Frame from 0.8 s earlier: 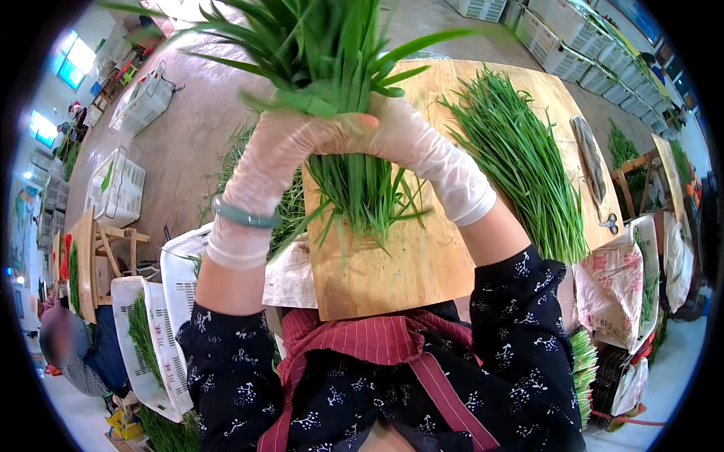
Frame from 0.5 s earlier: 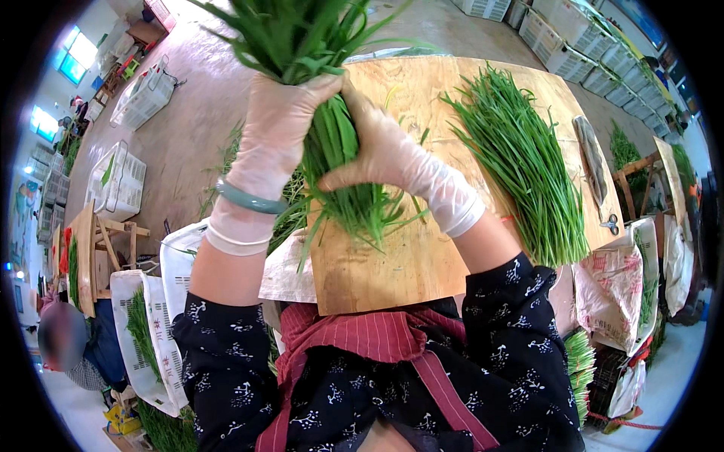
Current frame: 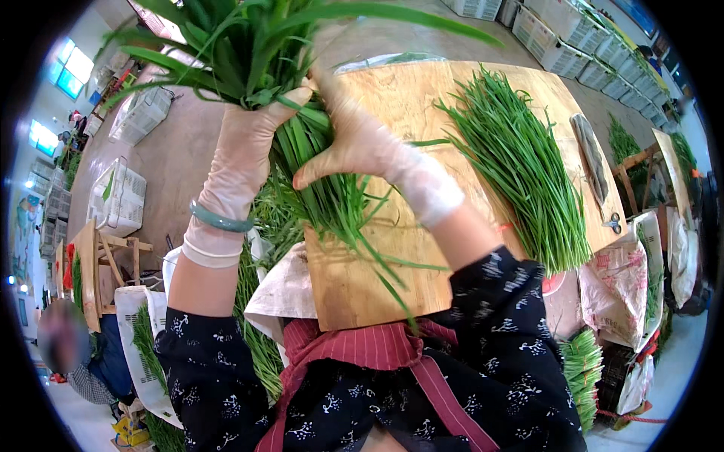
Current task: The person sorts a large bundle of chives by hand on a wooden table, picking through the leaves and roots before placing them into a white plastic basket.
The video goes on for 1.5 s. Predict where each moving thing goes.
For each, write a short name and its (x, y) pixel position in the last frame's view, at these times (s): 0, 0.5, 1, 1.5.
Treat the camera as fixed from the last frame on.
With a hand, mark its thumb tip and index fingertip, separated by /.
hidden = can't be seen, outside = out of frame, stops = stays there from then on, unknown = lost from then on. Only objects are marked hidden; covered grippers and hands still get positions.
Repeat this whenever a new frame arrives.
large bundle of green chives: (290, 127) (205, 154) (155, 179) (158, 211)
small handful of loose chive leaves: hidden (337, 223) (211, 69) (294, 229)
left hand: (296, 96)/(293, 79) (161, 111)/(168, 107) (100, 148)/(111, 137) (106, 188)/(111, 182)
right hand: (304, 191)/(320, 65) (332, 254)/(330, 245) (196, 94)/(197, 101) (285, 234)/(283, 243)

